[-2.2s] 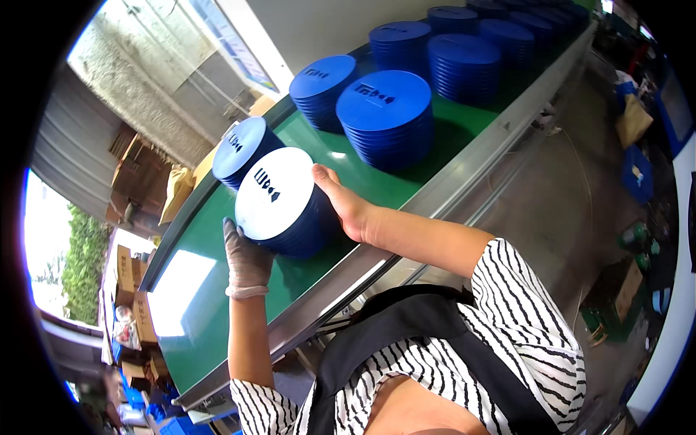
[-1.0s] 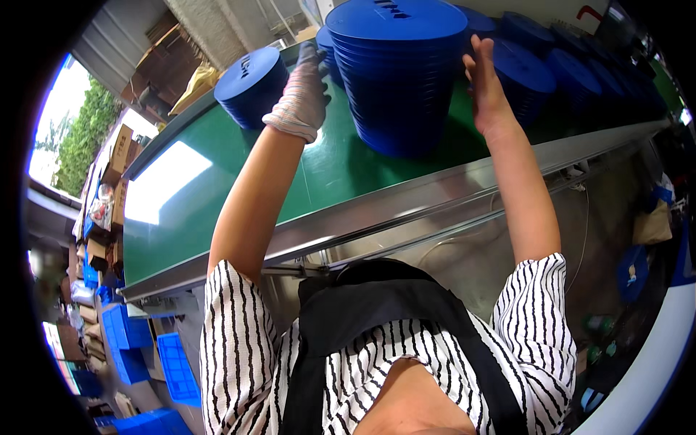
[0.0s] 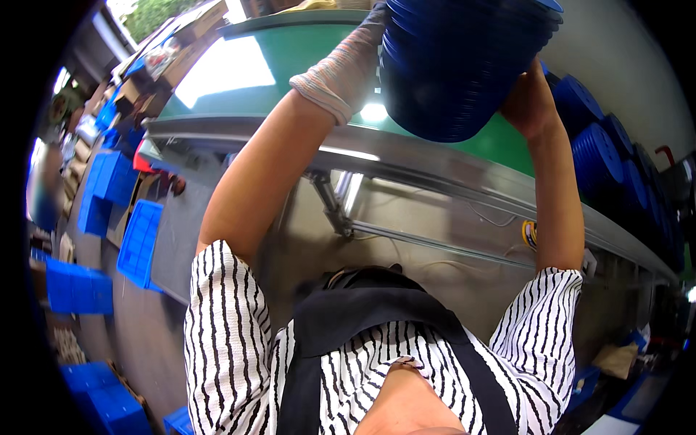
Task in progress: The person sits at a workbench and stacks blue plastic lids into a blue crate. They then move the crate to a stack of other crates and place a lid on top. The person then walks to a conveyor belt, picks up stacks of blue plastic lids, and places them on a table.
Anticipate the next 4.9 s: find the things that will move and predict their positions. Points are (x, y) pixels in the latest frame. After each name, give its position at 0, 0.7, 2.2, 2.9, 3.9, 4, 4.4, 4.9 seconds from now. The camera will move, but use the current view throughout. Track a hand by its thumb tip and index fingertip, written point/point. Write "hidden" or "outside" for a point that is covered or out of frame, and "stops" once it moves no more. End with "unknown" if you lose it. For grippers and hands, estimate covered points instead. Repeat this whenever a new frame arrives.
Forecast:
stack of blue plastic lids: (468, 30) (185, 197) (164, 302) (156, 238) (161, 263) stops
stack of blue plastic lids: (444, 98) (261, 352) hidden hidden (208, 294) (208, 294) (208, 294) hidden
left hand: outside/(418, 28) (115, 370)/(140, 252) (167, 332)/(175, 308) (158, 275)/(164, 259) (478, 289)/(471, 282) (500, 287)/(491, 277) unknown
right hand: (530, 53)/(487, 47) (309, 47)/(256, 100) (186, 247)/(186, 252) (183, 191)/(187, 200) (569, 304)/(565, 297) (572, 307)/(568, 301) (621, 312)/(610, 304) unknown

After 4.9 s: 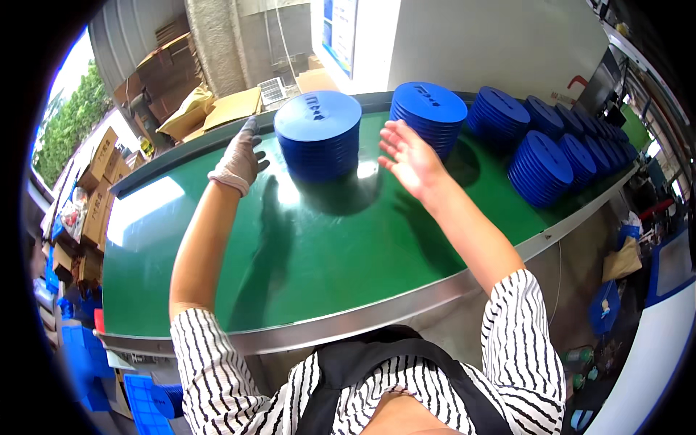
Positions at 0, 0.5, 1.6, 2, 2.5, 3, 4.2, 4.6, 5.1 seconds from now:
stack of blue plastic lids: (319, 135) (309, 125) (418, 77) (422, 80) (486, 111) (552, 337) outside outside outside
stack of blue plastic lids: (428, 117) (428, 117) (414, 127) (418, 135) (455, 192) (482, 385) outside hidden hidden
left hand: (249, 122)/(257, 130) (262, 103)/(285, 101) (385, 120)/(398, 100) (383, 89)/(405, 93) (419, 98)/(451, 107) (467, 351)/(502, 321) unknown
right hand: (398, 124)/(380, 131) (359, 96)/(341, 103) (473, 93)/(438, 91) (467, 99)/(435, 102) (538, 153)/(488, 148) (583, 343)/(531, 332) outside outside outside

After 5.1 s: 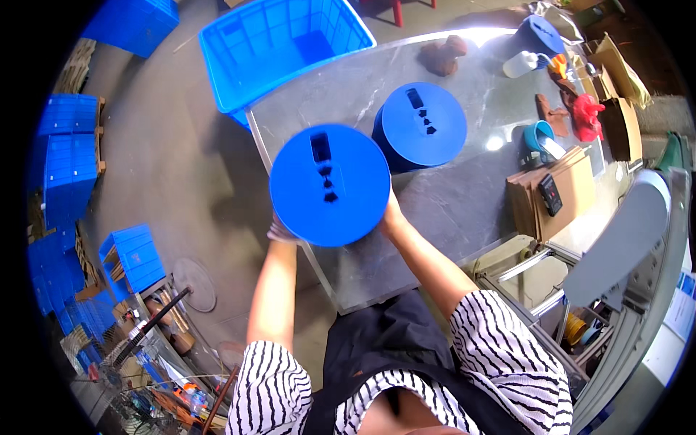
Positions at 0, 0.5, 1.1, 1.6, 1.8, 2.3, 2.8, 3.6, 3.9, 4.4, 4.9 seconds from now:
stack of blue plastic lids: (329, 185) (327, 143) (346, 158) stops
stack of blue plastic lids: (630, 391) (630, 391) (630, 391) (630, 391) (630, 391) (630, 391) (630, 391) (603, 414) (599, 433) (597, 416) (596, 425)
left hand: (301, 191)/(304, 172) (285, 149)/(299, 141) (346, 302)/(344, 297) (356, 267)/(351, 271) (416, 299)/(403, 297) (540, 419)/(521, 415) outside/(599, 433) outside outside (603, 429)/outside outside
right hand: (384, 173)/(367, 165) (373, 145)/(364, 142) (470, 321)/(470, 319) (424, 388)/(424, 381) (445, 400)/(445, 395) (448, 426)/(445, 421) outside outside unknown

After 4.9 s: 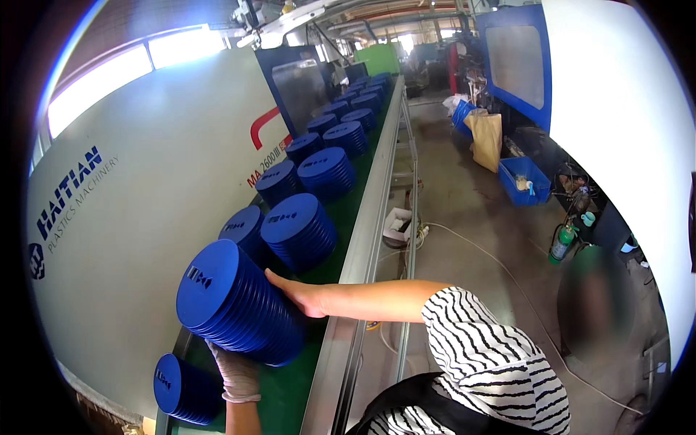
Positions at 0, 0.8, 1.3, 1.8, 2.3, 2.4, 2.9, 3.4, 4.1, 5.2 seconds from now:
stack of blue plastic lids: (223, 294) (204, 398) outside outside hidden hidden hidden hidden hidden hidden
stack of blue plastic lids: (269, 331) outside outside outside hidden hidden hidden hidden hidden hidden
left hand: (217, 334)/(230, 311) (186, 433)/(203, 406) outside unknown
right hand: (268, 268)/(251, 292) (288, 418)/(259, 401) outside outside unknown

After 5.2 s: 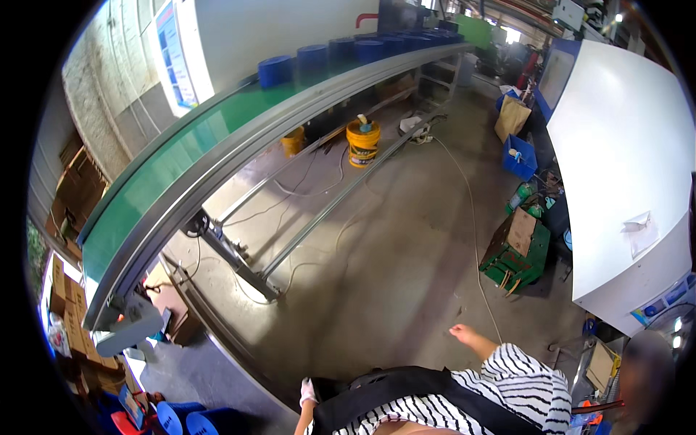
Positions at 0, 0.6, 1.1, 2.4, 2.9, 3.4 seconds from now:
stack of blue plastic lids: (276, 72) (276, 72) (276, 72) (274, 79) (290, 43) (307, 47)
left hand: (315, 376)/(313, 376) (313, 349)/(307, 351) (333, 189)/(330, 191) (256, 101)/(253, 94) (274, 55)/(268, 50) (276, 64)/(285, 57)
right hand: (447, 330)/(450, 330) (442, 297)/(444, 299) (423, 233)/(421, 238) (288, 60)/(282, 74) (303, 28)/(292, 36) (329, 31)/(322, 40)

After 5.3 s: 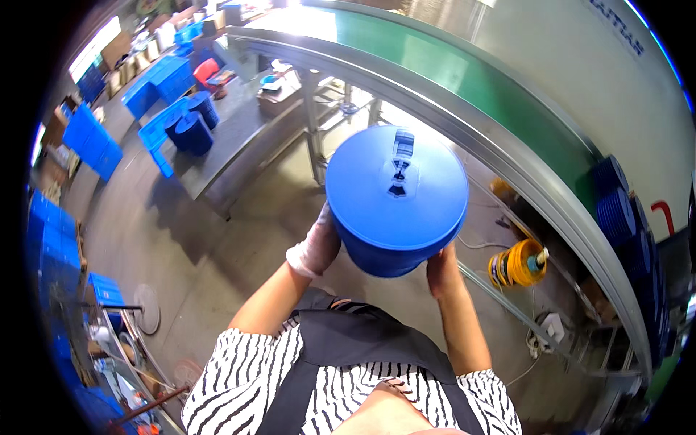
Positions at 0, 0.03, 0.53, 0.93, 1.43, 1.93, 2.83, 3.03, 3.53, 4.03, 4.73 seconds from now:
stack of blue plastic lids: (396, 194) (382, 200) (211, 266) (161, 269) (123, 230) (117, 178) (143, 106) (158, 98) (187, 99) (194, 113) (199, 107)
stack of blue plastic lids: (386, 259) (371, 266) (225, 320) hidden hidden hidden hidden hidden hidden hidden (180, 101)
left hand: (327, 205)/(352, 194) (315, 211)/(340, 200) (173, 297)/(189, 280) (141, 300)/(154, 284) (128, 264)/(132, 259) (106, 202)/(115, 195) (130, 117)/(140, 115) (144, 109)/(151, 107) (178, 96)/(185, 97) (190, 106)/(195, 107) (182, 108)/(188, 114)
right hand: (447, 233)/(429, 220) (434, 237)/(418, 223) (248, 273)/(246, 267) (180, 250)/(183, 253) (126, 194)/(131, 197) (124, 155)/(128, 160) (154, 91)/(156, 97) (169, 84)/(169, 90) (196, 92)/(195, 96) (207, 104)/(206, 106) (191, 94)/(195, 102)

